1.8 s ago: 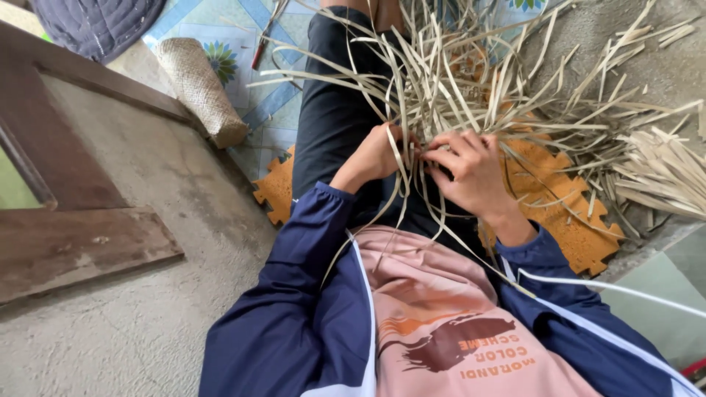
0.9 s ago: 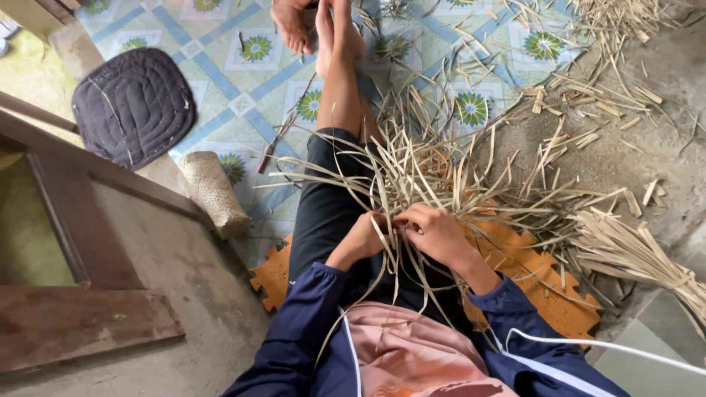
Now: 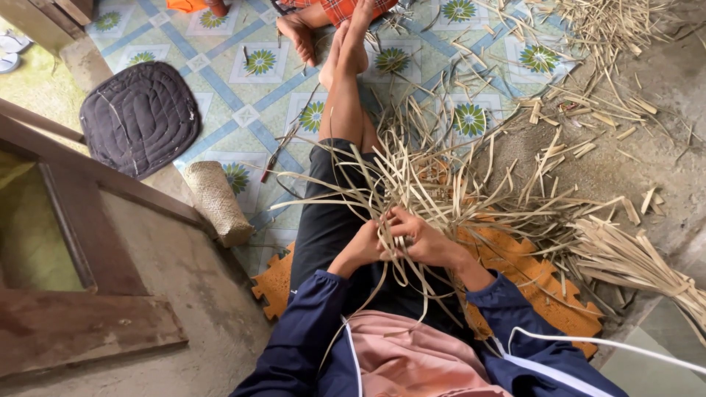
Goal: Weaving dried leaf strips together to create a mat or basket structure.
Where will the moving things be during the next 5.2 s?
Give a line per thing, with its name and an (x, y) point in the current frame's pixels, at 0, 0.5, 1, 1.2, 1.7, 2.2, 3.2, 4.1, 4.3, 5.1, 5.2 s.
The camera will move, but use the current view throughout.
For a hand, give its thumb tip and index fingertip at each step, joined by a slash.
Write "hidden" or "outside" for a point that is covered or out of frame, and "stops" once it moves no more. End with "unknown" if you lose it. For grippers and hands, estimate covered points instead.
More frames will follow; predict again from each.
partly woven leaf-strip basket: (417, 198) (418, 211) (414, 204) (406, 207) (414, 216) (420, 225) (405, 211) (417, 210) (416, 209) (414, 220) (413, 220)
left hand: (409, 252)/(398, 239) (405, 255)/(402, 251) (391, 240)/(392, 233) (389, 243)/(391, 234) (398, 260)/(390, 255) (406, 259)/(402, 256) (406, 254)/(401, 253) (410, 255)/(404, 251) (409, 256)/(405, 251) (405, 260)/(398, 252) (398, 261)/(396, 251)
right hand: (379, 257)/(378, 247) (377, 136)/(397, 103) (376, 319)/(365, 310) (394, 270)/(391, 267) (408, 245)/(411, 245) (408, 271)/(411, 272) (412, 247)/(411, 246) (411, 232)/(425, 237) (414, 238)/(421, 244) (409, 274)/(410, 272) (407, 281)/(408, 273)

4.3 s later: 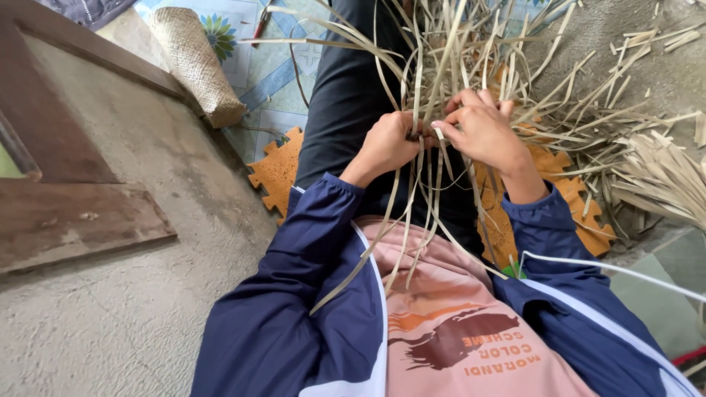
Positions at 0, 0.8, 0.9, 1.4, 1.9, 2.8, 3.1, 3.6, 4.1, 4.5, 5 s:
partly woven leaf-strip basket: (450, 86) (445, 100) (444, 100) (443, 93) (442, 87) (447, 86) (449, 89) (442, 96) (445, 91) (446, 101) (438, 114)
left hand: (431, 146)/(425, 140) (424, 150)/(416, 139) (415, 151)/(414, 139) (425, 146)/(417, 139) (415, 146)/(406, 136) (426, 148)/(431, 140) (417, 140)/(431, 127) (421, 143)/(430, 135) (443, 156)/(426, 140) (438, 152)/(427, 146) (413, 105)/(383, 107)
right hand: (438, 124)/(445, 132) (426, 167)/(429, 165) (423, 174)/(426, 166) (446, 183)/(445, 166) (435, 127)/(439, 128) (436, 117)/(448, 118) (424, 155)/(428, 153) (416, 179)/(419, 163) (432, 170)/(422, 112) (400, 199)/(390, 192) (411, 211)/(389, 208)

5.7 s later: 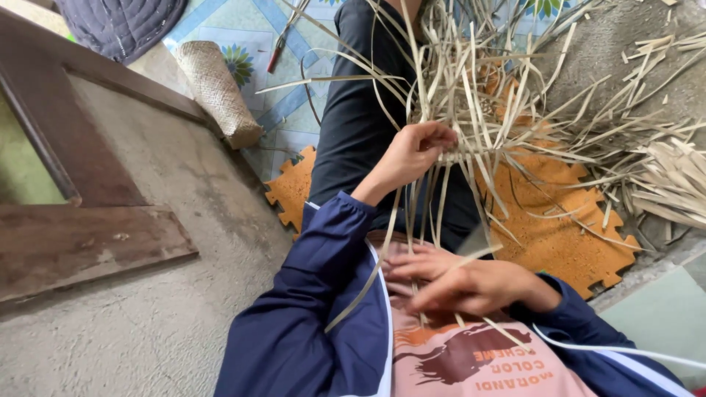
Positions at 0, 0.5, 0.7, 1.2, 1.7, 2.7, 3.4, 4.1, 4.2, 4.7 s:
partly woven leaf-strip basket: (455, 119) (453, 112) (459, 112) (453, 109) (445, 83) (443, 91) (453, 111) (451, 113) stops
left hand: (440, 148)/(456, 137) (454, 156)/(451, 134) (456, 154)/(454, 120) (410, 114)/(405, 69) (429, 142)/(417, 137) (400, 143)/(390, 148) (421, 152)/(419, 152) (419, 166)/(417, 166) stops
right hand: (430, 305)/(409, 314) (506, 166)/(501, 156) (495, 157)/(506, 130) (501, 141)/(491, 133) (476, 103)/(465, 107) (444, 93)/(449, 84) (453, 152)/(459, 150) (423, 150)/(431, 149) (421, 157)/(428, 157) (415, 175)/(421, 173)

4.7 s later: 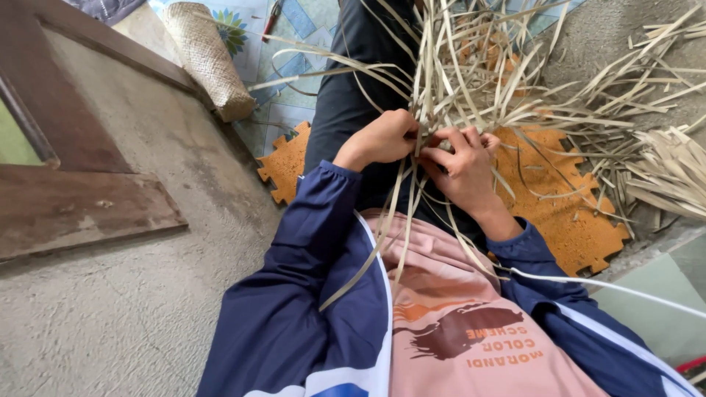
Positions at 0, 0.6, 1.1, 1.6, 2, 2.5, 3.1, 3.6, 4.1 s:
right hand: (416, 156)/(422, 154) (420, 165)/(429, 161) (418, 155)/(424, 153) (418, 156)/(426, 158) (429, 152)/(432, 151) (561, 59)/(564, 43) (431, 144)/(437, 139) (427, 139)/(436, 137) (416, 164)/(415, 163)

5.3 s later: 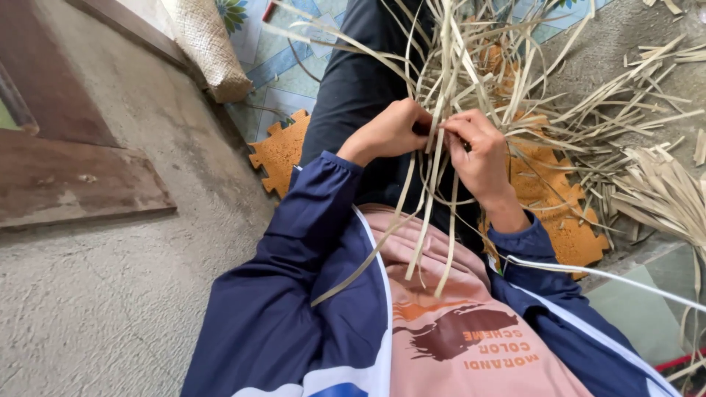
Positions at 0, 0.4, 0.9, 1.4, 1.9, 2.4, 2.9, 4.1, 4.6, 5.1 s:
partly woven leaf-strip basket: (458, 86) (457, 90) (462, 102) (466, 102) (465, 92) (468, 104) (467, 93) (467, 106) (467, 100) (464, 96)
left hand: (427, 144)/(425, 143) (430, 140)/(438, 138) (421, 152)/(419, 147) (431, 150)/(426, 146) (443, 151)/(436, 148) (428, 157)/(430, 152) (426, 155)/(427, 154) (425, 159)/(417, 148) (431, 161)/(444, 156) (435, 163)/(425, 153)
right hand: (445, 127)/(439, 129) (442, 134)/(448, 132) (428, 157)/(434, 157) (437, 158)/(437, 158) (451, 133)/(450, 128) (444, 167)/(437, 168) (451, 122)/(458, 109) (450, 160)/(452, 163) (445, 156)/(446, 135) (435, 160)/(426, 160)

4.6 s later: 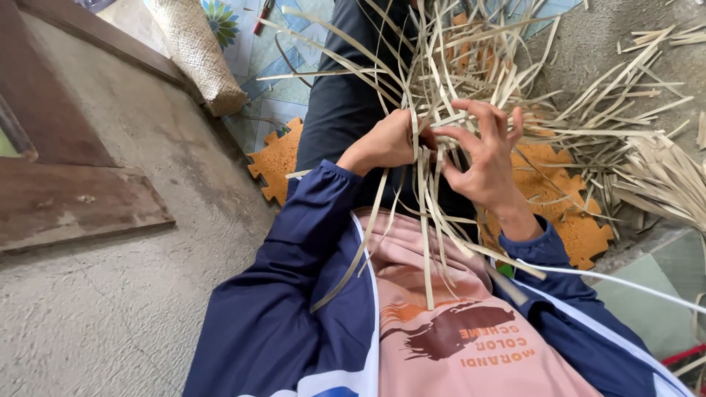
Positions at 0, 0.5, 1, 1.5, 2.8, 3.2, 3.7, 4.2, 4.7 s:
partly woven leaf-strip basket: (452, 94) (449, 91) (451, 100) (454, 92) (455, 89) (440, 85) (427, 77) (420, 73) (417, 73)
left hand: (422, 157)/(434, 152) (426, 159)/(416, 150) (444, 154)/(421, 148) (438, 133)/(423, 133) (441, 131)/(436, 131) (414, 112)/(408, 120) (387, 109)/(386, 120) (387, 112)/(378, 114) (390, 117)/(395, 102)
right hand: (435, 151)/(433, 131) (426, 157)/(416, 156) (539, 37)/outside (390, 220)/(381, 212) (465, 150)/(456, 155) (461, 145)/(489, 119) (409, 142)/(440, 72) (415, 117)/(430, 61) (419, 115)/(417, 114)

